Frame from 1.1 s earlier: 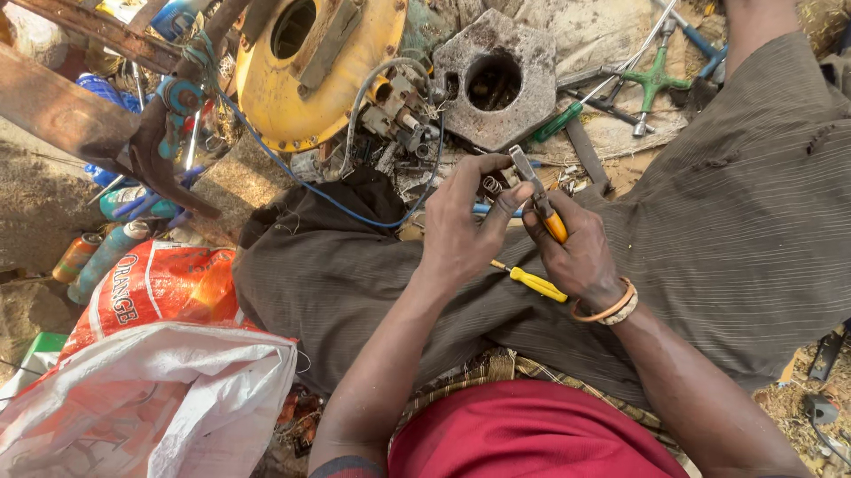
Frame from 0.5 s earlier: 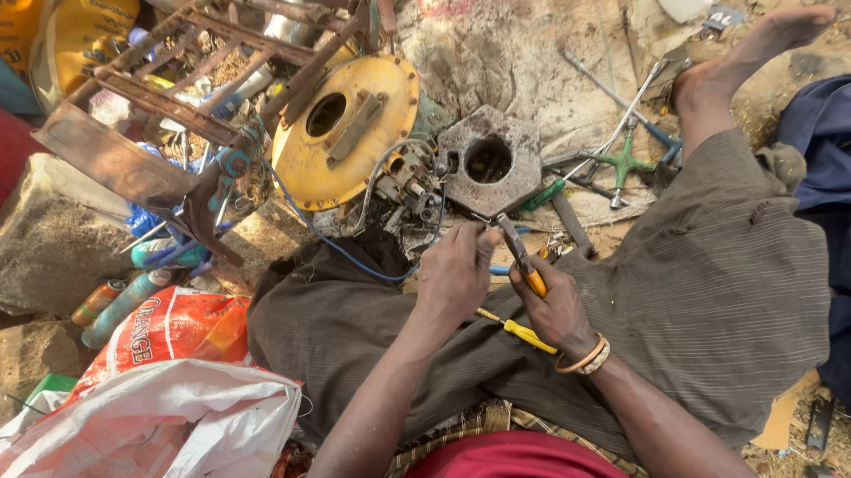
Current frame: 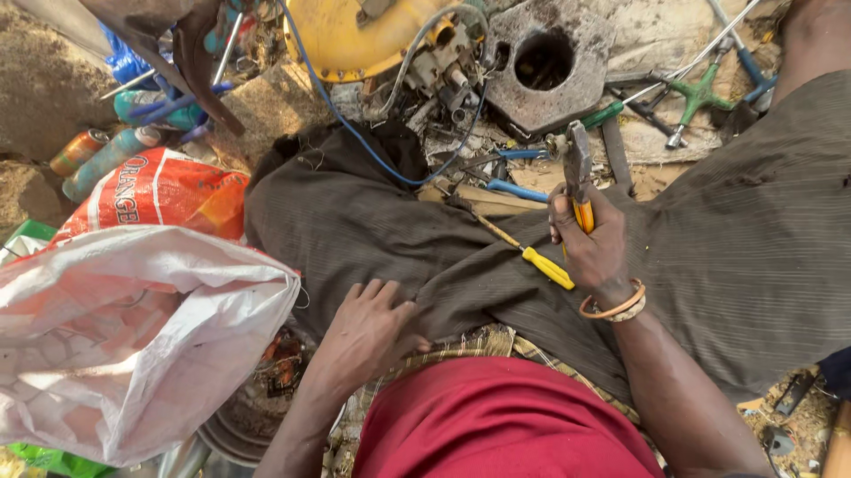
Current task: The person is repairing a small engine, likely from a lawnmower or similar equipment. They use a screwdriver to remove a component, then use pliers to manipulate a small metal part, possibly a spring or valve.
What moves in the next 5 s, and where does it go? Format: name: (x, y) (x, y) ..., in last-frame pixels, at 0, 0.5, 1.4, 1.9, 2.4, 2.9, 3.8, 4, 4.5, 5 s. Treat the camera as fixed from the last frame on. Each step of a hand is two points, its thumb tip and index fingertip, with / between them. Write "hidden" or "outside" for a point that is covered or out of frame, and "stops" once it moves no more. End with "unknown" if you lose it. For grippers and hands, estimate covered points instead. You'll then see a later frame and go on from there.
orange-handled pliers: (580, 183) (547, 197) (538, 205) (542, 205) (549, 209) (545, 203) (539, 197) (537, 198) (547, 202) (562, 210)
small metal part with spring: hidden hidden (514, 170) (515, 171) (509, 191) (521, 172) (519, 163) (513, 166) (527, 166) (531, 191)
left hand: (418, 341)/(409, 314) (480, 251)/(473, 204) (500, 188)/(514, 150) (522, 190)/(510, 153) (521, 172)/(515, 182) (533, 187)/(516, 170) (518, 191)/(504, 148) (516, 191)/(502, 158) (529, 205)/(511, 151) (538, 205)/(526, 173)
right hand: (554, 198)/(551, 202) (528, 213)/(534, 219) (520, 221)/(530, 222) (527, 216)/(540, 207) (532, 217)/(540, 204) (527, 213)/(535, 204) (521, 209)/(529, 216) (520, 212)/(528, 210) (527, 215)/(536, 210) (542, 216)/(549, 205)

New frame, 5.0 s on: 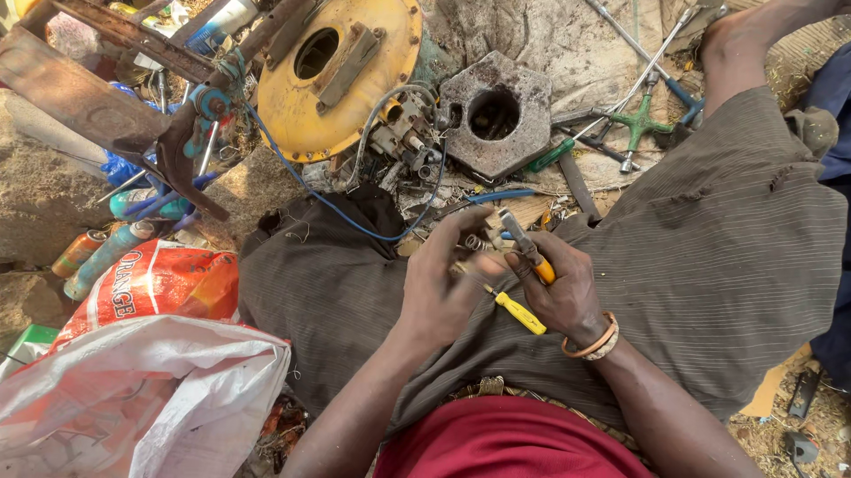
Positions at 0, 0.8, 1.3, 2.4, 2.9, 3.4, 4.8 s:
small metal part with spring: (487, 238) (482, 250) (479, 256) (482, 232) (480, 252) (478, 250) (469, 239)
left hand: (495, 250)/(481, 223) (495, 229)/(479, 226) (480, 220)/(484, 237) (477, 242)/(472, 232) (469, 221)/(494, 247) (477, 220)/(483, 205) (471, 240)/(467, 221)

